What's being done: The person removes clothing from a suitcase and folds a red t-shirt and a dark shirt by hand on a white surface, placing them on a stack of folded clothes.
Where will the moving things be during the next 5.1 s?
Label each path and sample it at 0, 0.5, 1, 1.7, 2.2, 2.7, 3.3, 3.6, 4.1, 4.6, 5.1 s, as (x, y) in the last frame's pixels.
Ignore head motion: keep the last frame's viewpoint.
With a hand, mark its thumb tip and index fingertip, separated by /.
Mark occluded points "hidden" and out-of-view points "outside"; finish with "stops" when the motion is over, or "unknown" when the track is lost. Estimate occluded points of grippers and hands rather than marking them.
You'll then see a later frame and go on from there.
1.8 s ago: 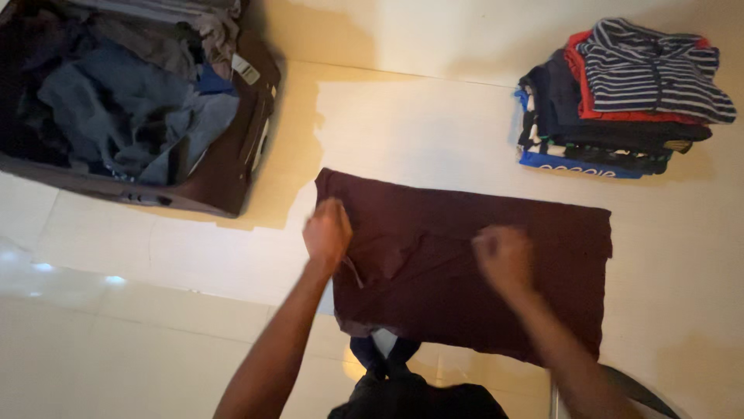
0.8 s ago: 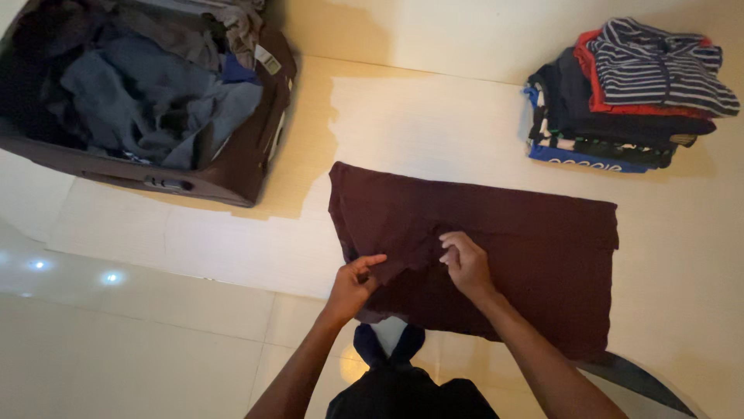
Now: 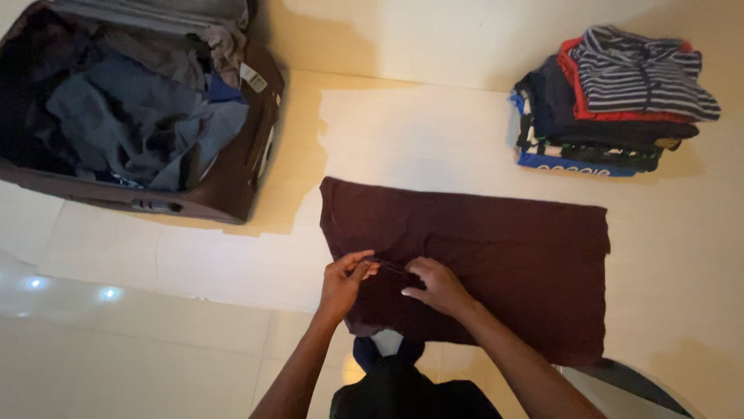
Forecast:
dark maroon t-shirt: (467, 270) (464, 268) (472, 270) (467, 267) (439, 270) (417, 258) (428, 257) (465, 265) (467, 259) (480, 240) (476, 239)
left hand: (367, 266)/(372, 254) (362, 234)/(363, 227) (360, 198)/(355, 201) (379, 217)/(365, 204) (376, 225)/(365, 199) (367, 225)/(353, 200) (388, 269)/(379, 246) (376, 227)/(360, 206) (389, 203)/(374, 179) (369, 200)/(359, 190) (361, 306)/(346, 308)
right hand: (405, 293)/(406, 272) (431, 232)/(427, 229) (418, 204)/(433, 191) (419, 216)/(421, 204) (528, 252)/(548, 231) (519, 256)/(544, 233) (515, 304)/(536, 276) (540, 276)/(567, 269) (538, 235)/(556, 214) (543, 242)/(563, 224) (391, 341)/(384, 314)

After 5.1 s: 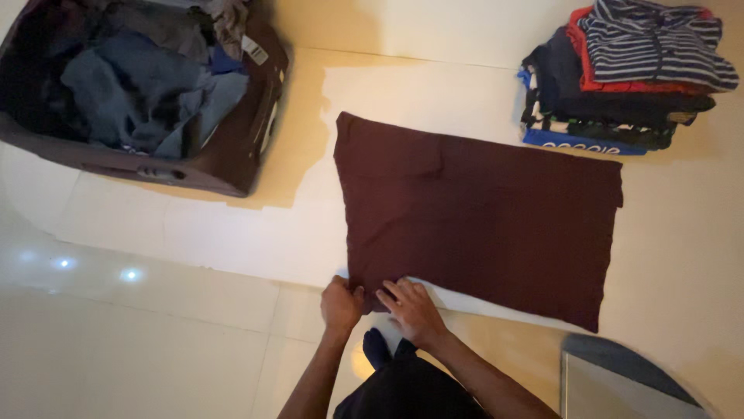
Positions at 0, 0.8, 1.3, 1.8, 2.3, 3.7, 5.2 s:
dark maroon t-shirt: (477, 219) (472, 219) (469, 220) (472, 220) (470, 226) (467, 224) (460, 219)
left hand: (360, 285)/(346, 287) (352, 280)/(360, 283) (371, 293)/(360, 272) (358, 249)/(356, 239) (331, 273)/(332, 268) (321, 229)/(318, 235) (333, 288)/(338, 290)
right hand: (389, 319)/(382, 292) (403, 302)/(390, 277) (417, 286)/(408, 258) (424, 273)/(417, 257) (415, 303)/(407, 284) (366, 243)/(371, 206) (541, 329)/(563, 297)

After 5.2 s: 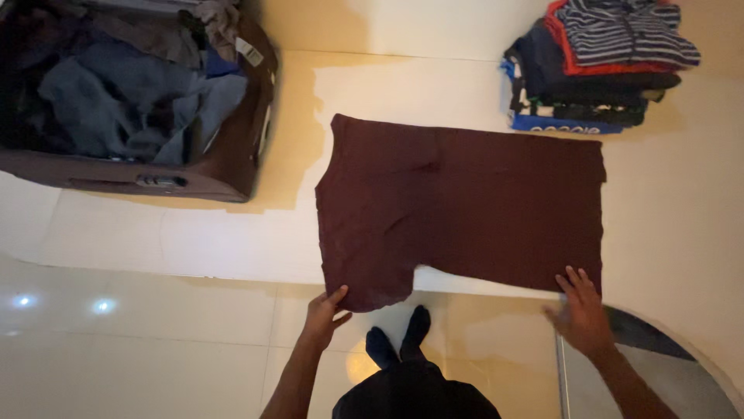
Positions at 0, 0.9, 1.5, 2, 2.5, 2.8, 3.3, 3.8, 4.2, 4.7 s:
dark maroon t-shirt: (463, 209) (469, 195) (473, 184) (468, 181) (467, 200) (473, 197) (482, 193) (483, 200) (483, 199) (486, 186)
left hand: (343, 287)/(346, 290) (328, 218)/(327, 225) (345, 189)/(329, 192) (328, 194)/(322, 194) (359, 199)/(361, 189) (395, 190)/(406, 178) (368, 150)/(364, 140) (373, 164)/(369, 148) (367, 154)/(363, 146) (359, 183)/(362, 181)
right hand: (547, 309)/(565, 277) (602, 260)/(597, 257) (587, 215)/(605, 221) (599, 212)/(605, 214) (584, 220)/(600, 222) (595, 221)/(606, 221) (466, 170)/(475, 174) (424, 170)/(430, 165) (429, 165)/(432, 162) (435, 199)/(441, 194)

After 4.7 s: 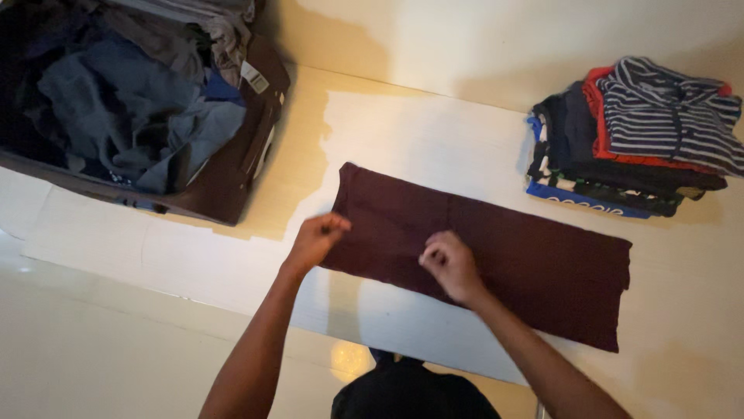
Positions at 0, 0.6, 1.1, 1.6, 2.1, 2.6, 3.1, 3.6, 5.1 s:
dark maroon t-shirt: (479, 254) (471, 256) (457, 246) (453, 250) (448, 252) (455, 250) (460, 250) (454, 249) (444, 250)
left hand: (345, 228)/(348, 227) (395, 264)/(386, 232) (365, 242)/(353, 213) (532, 329)/(531, 326) (594, 346)/(591, 330) (580, 320)/(577, 310) (583, 318)/(573, 314) (513, 291)/(517, 282) (424, 278)/(401, 246)
right hand: (423, 256)/(431, 253) (443, 276)/(457, 247) (586, 293)/(611, 290) (600, 265)/(614, 275) (594, 249)/(605, 248) (600, 219)/(618, 213) (586, 201)/(586, 199) (554, 182)/(556, 181) (476, 279)/(492, 251)

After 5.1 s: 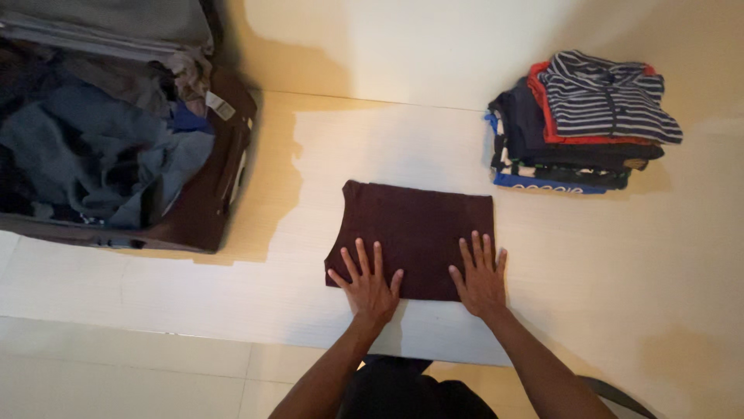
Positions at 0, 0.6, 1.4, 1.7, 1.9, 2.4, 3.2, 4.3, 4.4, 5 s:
dark maroon t-shirt: (416, 242) (434, 246) (434, 242) (415, 240) (400, 245) (379, 242) (457, 207) (448, 220) (447, 231) (451, 233)
left hand: (400, 270)/(375, 242) (504, 311)/(517, 293) (500, 292)/(494, 284) (433, 281)/(426, 269) (382, 275)/(381, 271) (354, 272)/(343, 270) (375, 258)/(372, 260) (394, 209)/(388, 218) (395, 218)/(391, 234) (393, 209)/(389, 206)
right hand: (451, 266)/(463, 238) (503, 214)/(508, 199) (495, 203)/(499, 191) (457, 186)/(457, 174) (410, 180)/(408, 170) (401, 225)/(418, 200) (443, 200)/(449, 181) (482, 228)/(485, 232) (486, 228)/(484, 232) (486, 219)/(483, 224)

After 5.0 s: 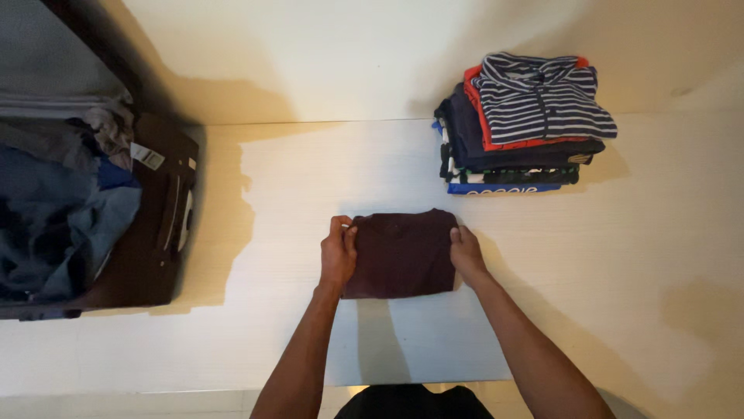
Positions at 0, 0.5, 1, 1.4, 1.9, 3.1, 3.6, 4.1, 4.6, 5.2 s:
dark maroon t-shirt: (400, 255) (397, 256) (393, 266) (419, 265) (519, 243) (573, 232) (573, 232) (573, 232) (563, 237) (662, 174)
navy and white striped polo shirt: (543, 100) (543, 100) (543, 100) (543, 100) (543, 100) (552, 122) (537, 230) (516, 244) (513, 246) (563, 208)
left hand: (354, 228)/(349, 225) (346, 250)/(342, 258) (343, 264)/(338, 269) (375, 251)/(361, 252) (459, 237)/(437, 208) (493, 131)/(498, 130) (502, 243)/(489, 220) (479, 249)/(456, 248) (477, 258)/(442, 253) (516, 221)/(494, 190)
right hand: (452, 226)/(451, 230) (442, 255)/(449, 255) (445, 246)/(453, 252) (469, 241)/(477, 245) (554, 227)/(555, 221) (622, 125)/(597, 122) (562, 237)/(558, 215) (539, 250)/(553, 243) (536, 247)/(559, 239) (603, 229)/(585, 203)

